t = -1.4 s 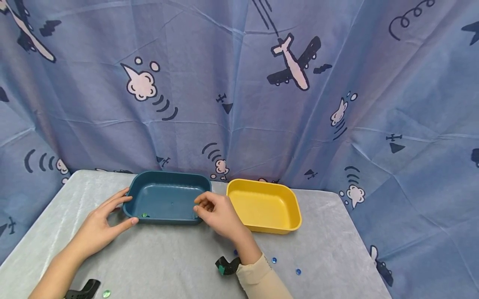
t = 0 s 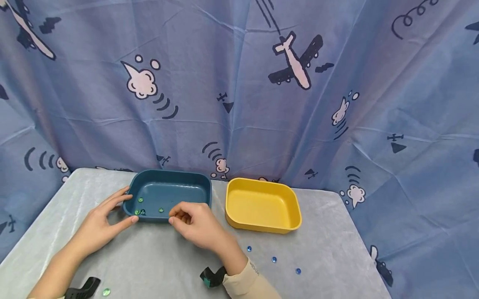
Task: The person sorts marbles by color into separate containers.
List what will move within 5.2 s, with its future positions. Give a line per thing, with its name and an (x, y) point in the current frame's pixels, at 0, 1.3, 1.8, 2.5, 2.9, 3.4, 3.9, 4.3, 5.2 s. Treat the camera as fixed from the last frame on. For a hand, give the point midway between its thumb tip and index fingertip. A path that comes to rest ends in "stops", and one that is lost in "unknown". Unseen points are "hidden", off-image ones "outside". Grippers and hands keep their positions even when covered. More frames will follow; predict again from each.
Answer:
green glass marble: (106, 292) (106, 292) (106, 290) (105, 288) (105, 288) (105, 289) (101, 290) (115, 270) (143, 231)
right hand: (178, 219) (112, 278) (110, 287) (110, 291) (110, 292) (111, 292) (109, 291) (109, 287) (151, 232)

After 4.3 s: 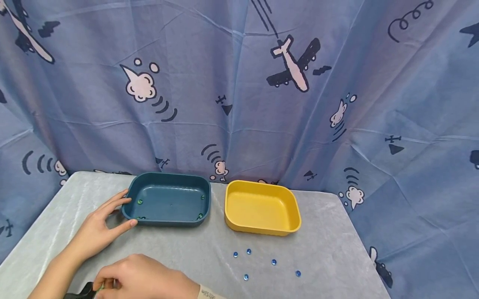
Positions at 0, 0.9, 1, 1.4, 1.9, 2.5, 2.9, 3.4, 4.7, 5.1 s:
green glass marble: (113, 274) (142, 234) (149, 228) (170, 211) (181, 206) hidden hidden hidden hidden hidden
right hand: (107, 291) (150, 234) (156, 229) (177, 213) (189, 208) (192, 208) (195, 206) (194, 207) (171, 251) (159, 283)

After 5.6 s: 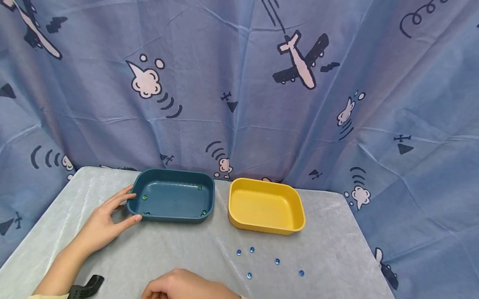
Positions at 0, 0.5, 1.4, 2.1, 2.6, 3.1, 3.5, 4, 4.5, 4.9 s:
green glass marble: hidden hidden hidden hidden (164, 282) (167, 260) (178, 231) (185, 210) (186, 203) (154, 210)
right hand: outside outside outside outside (171, 285) (174, 261) (184, 233) (191, 212) (193, 204) (193, 202)

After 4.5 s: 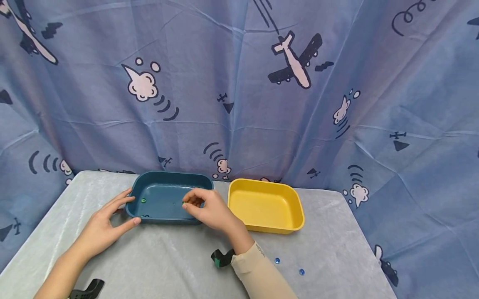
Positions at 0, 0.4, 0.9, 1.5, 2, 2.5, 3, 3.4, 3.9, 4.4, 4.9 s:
green glass marble: (183, 203) (151, 212) stops
left hand: (148, 208) (148, 208) (148, 208) (149, 208) (147, 205) (184, 227) (243, 251) (252, 253) stops
right hand: (191, 205) (192, 203) (193, 203) (202, 203) (226, 202) (262, 202) (292, 206) (298, 211) (297, 214) stops

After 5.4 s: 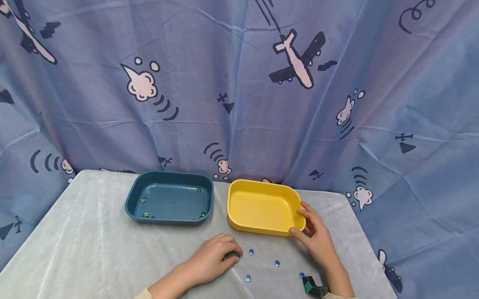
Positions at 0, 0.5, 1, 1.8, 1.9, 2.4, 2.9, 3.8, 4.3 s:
blue glass marble: (238, 255) (240, 249) (244, 232) (244, 213) (244, 212) (263, 207) (283, 202) stops
left hand: (250, 256) (251, 249) (254, 233) (253, 214) (253, 213) (253, 210) (256, 214) (271, 248) (270, 257)

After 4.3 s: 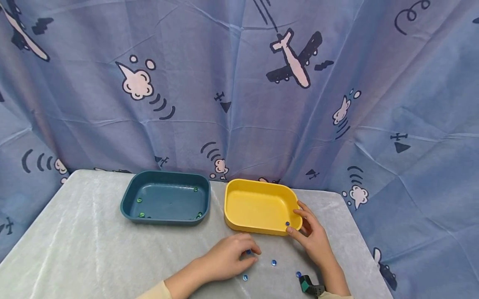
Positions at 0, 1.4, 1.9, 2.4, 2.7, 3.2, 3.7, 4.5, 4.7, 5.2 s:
blue glass marble: (249, 252) (246, 251) (245, 252) (246, 252) (249, 253) (252, 246) (254, 229) (250, 209) (250, 208) (244, 223)
left hand: (267, 257) (259, 254) (259, 255) (260, 257) (262, 256) (265, 249) (267, 233) (262, 211) stops

